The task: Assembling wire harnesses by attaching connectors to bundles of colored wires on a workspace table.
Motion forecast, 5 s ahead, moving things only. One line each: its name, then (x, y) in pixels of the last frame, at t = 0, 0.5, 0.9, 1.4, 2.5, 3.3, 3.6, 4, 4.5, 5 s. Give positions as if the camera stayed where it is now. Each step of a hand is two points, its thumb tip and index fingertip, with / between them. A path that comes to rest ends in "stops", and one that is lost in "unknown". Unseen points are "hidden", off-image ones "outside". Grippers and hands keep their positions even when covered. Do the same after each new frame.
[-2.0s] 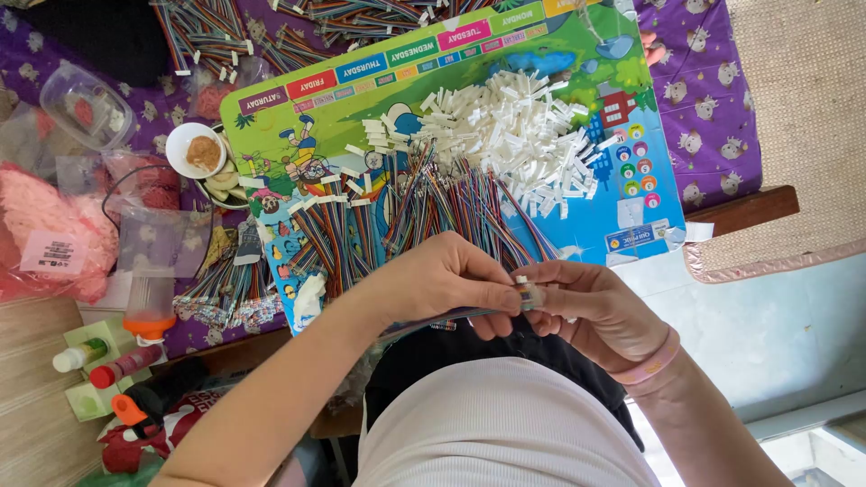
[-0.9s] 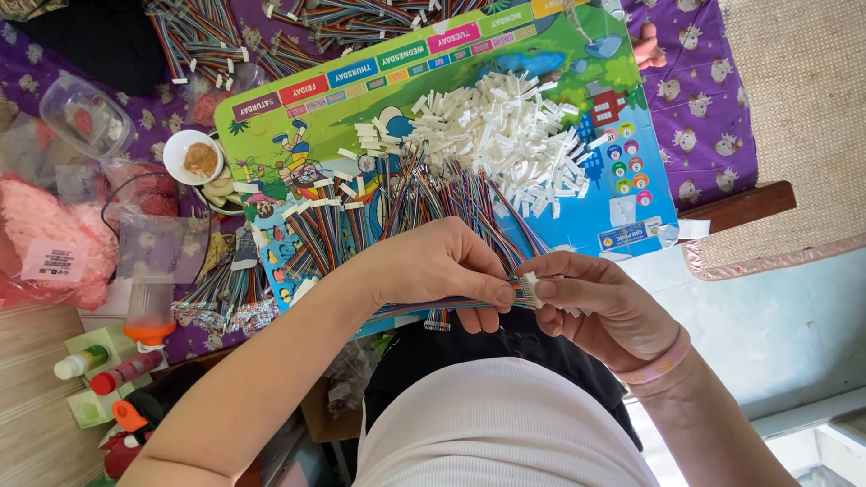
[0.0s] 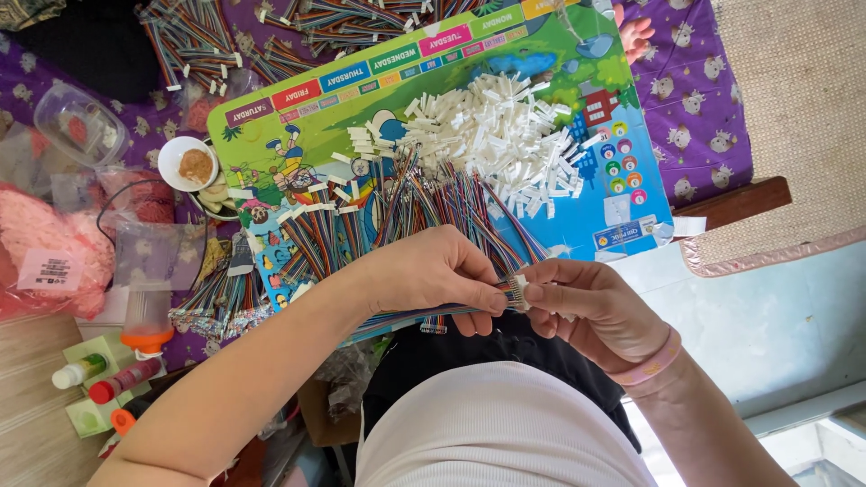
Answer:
multicolored wire bundle: (436, 310) (438, 312) (441, 314) (448, 310) (456, 320) (466, 324) (460, 326) (451, 318) (446, 310) (438, 310)
left hand: (500, 307)/(505, 313) (506, 305)/(511, 312) (509, 305)/(513, 311) (516, 286)/(523, 285) (525, 287)/(533, 285) (526, 284)/(538, 285) (523, 296)/(533, 298) (518, 300)/(524, 305) (515, 310)/(519, 315) (506, 305)/(513, 314)
right hand: (528, 297)/(513, 288) (533, 298)/(518, 287) (535, 296)/(517, 283) (543, 282)/(522, 278) (532, 262)/(527, 268) (537, 261)/(525, 261) (532, 271)/(522, 272) (529, 290)/(518, 249) (542, 301)/(519, 283) (539, 305)/(518, 285)

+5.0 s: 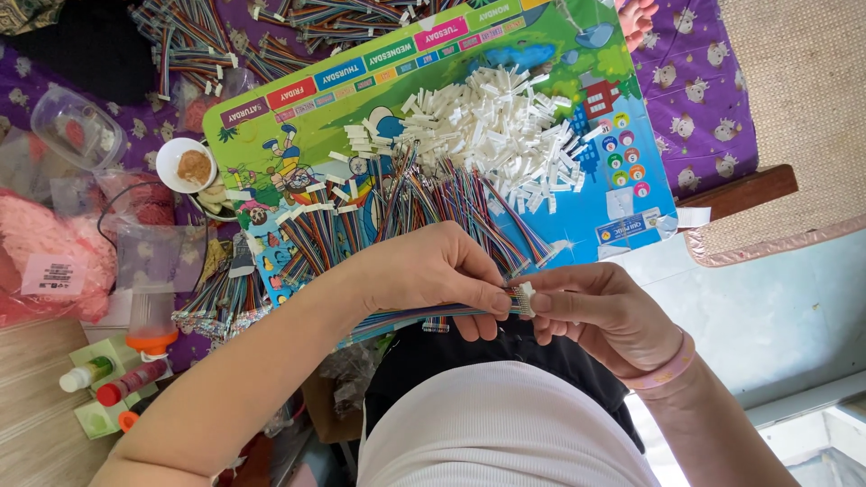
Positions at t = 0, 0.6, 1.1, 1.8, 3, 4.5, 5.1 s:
multicolored wire bundle: (436, 313) (434, 318) (439, 313) (458, 305) (489, 276) hidden hidden
multicolored wire bundle: (517, 219) (517, 219) (517, 219) (517, 219) (517, 219) (520, 223) (535, 190)
white plastic connector: (526, 299) (524, 293) (521, 285) (525, 275) (518, 276) hidden hidden
left hand: (504, 307)/(512, 315) (502, 309)/(516, 316) (508, 298)/(517, 308) (509, 281)/(512, 309) (503, 281)/(490, 297) (525, 246)/(531, 230) (554, 249)/(567, 255)
right hand: (539, 305)/(518, 285) (529, 301)/(519, 288) (525, 292)/(517, 283) (525, 282)/(517, 274) (520, 282)/(513, 273) (537, 256)/(539, 258) (540, 269)/(542, 278)

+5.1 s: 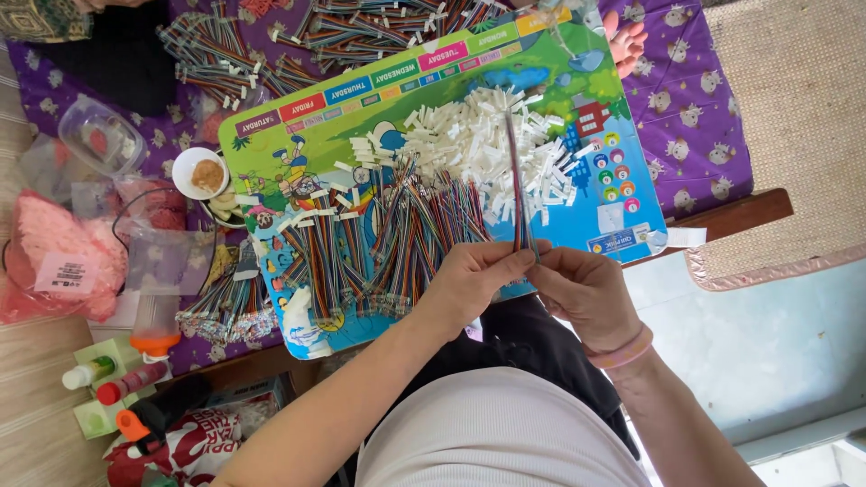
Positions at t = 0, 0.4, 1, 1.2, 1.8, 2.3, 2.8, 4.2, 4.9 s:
multicolored wire bundle: (520, 196) (497, 234) (499, 291) (494, 297) (482, 301) (487, 306) (476, 315) (455, 317) (433, 308)
left hand: (536, 251)/(549, 257) (508, 205)/(521, 208) (536, 251)/(540, 266) (524, 262)/(531, 268) (520, 262)/(526, 272) (519, 272)/(530, 273) (519, 278)/(529, 281) (512, 301)/(521, 302) (497, 302)/(500, 310)
right hand: (526, 273)/(528, 282) (523, 293)/(524, 304) (548, 225)/(528, 237) (527, 236)/(512, 240) (527, 235)/(512, 238) (536, 244)/(523, 247) (505, 252)/(497, 255) (529, 283)/(505, 273) (531, 292)/(514, 272)

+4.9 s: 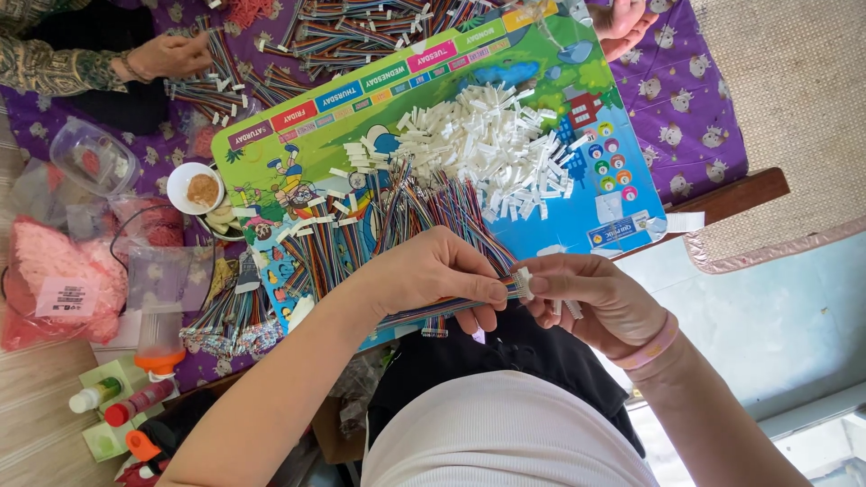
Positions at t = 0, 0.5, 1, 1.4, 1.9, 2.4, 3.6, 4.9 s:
multicolored wire bundle: (440, 308) (435, 304) (434, 305) (434, 307) (444, 305) (436, 311) (322, 272) hidden
multicolored wire bundle: hidden hidden hidden hidden hidden hidden (495, 251) (504, 228)
white plastic connector: (525, 283) (520, 282) (518, 283) (517, 283) (516, 281) (511, 282) (317, 222) hidden
left hand: (504, 298)/(507, 306) (498, 294)/(501, 302) (495, 289)/(501, 299) (496, 296)/(501, 305) (496, 293)/(499, 303) (500, 294)/(504, 311) (325, 232)/(333, 231) unknown
right hand: (535, 286)/(518, 267) (532, 287)/(515, 271) (524, 290)/(511, 279) (522, 291)/(514, 281) (520, 290)/(515, 281) (511, 293)/(509, 281) (494, 284)/(504, 291) (530, 244)/(524, 257)

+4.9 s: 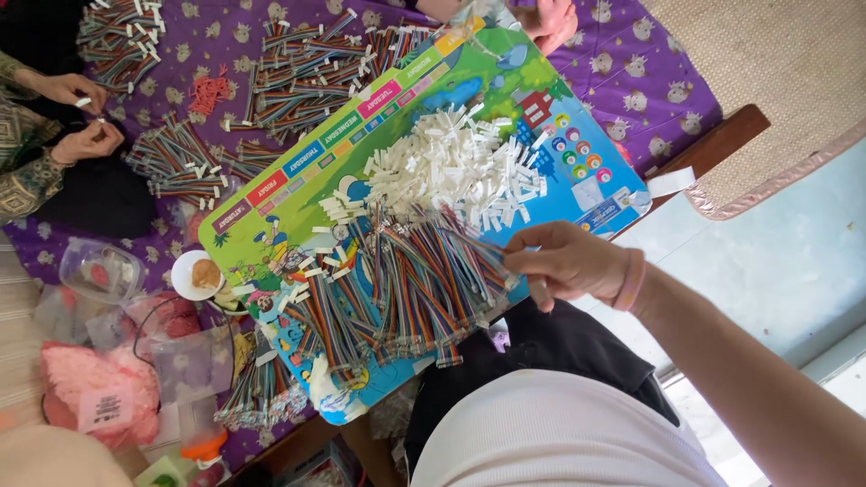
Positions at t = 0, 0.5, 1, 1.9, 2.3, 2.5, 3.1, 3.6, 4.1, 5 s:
multicolored wire bundle: (476, 246) (500, 199) (501, 208) (509, 183) (508, 207) (476, 212) (480, 236) (470, 312) (471, 329) (468, 329)
right hand: (505, 255)/(503, 270) (535, 229)/(532, 233) (548, 200)/(537, 201) (510, 250)/(503, 259) (497, 280)/(503, 300) (500, 287)/(507, 303) (513, 306)/(514, 321) (525, 231)/(523, 268) (509, 229)/(503, 245) (518, 241)/(511, 261)

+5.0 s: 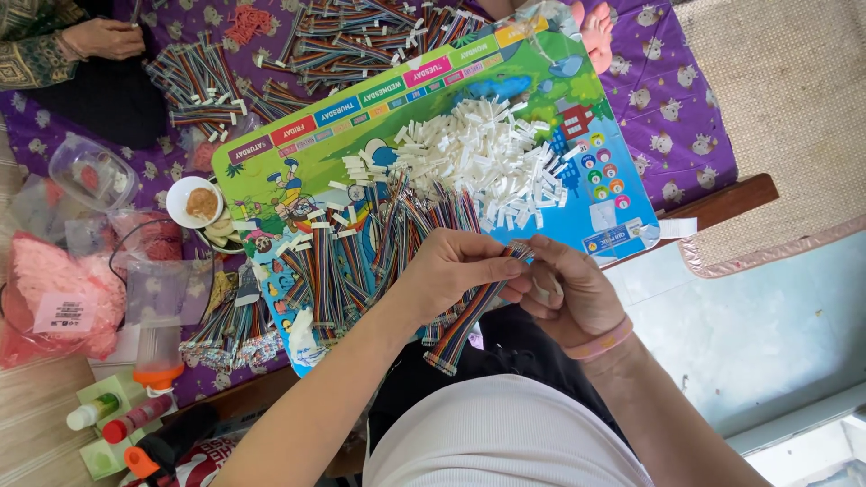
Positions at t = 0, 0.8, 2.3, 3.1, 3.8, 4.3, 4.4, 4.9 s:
multicolored wire bundle: (474, 311) (469, 302) (463, 324) (458, 321) (443, 313) (437, 307) stops
left hand: (520, 268)/(525, 267) (511, 259)/(517, 265) (516, 310)/(525, 309) (510, 303)/(520, 302) (505, 304)/(505, 308) (503, 300)/(503, 305) stops
right hand: (538, 241)/(527, 258) (531, 236)/(517, 242) (527, 283)/(515, 251) (523, 277)/(504, 259) (535, 289)/(518, 276) (531, 290)/(513, 274) (527, 291)/(512, 274) (523, 290)/(510, 275)

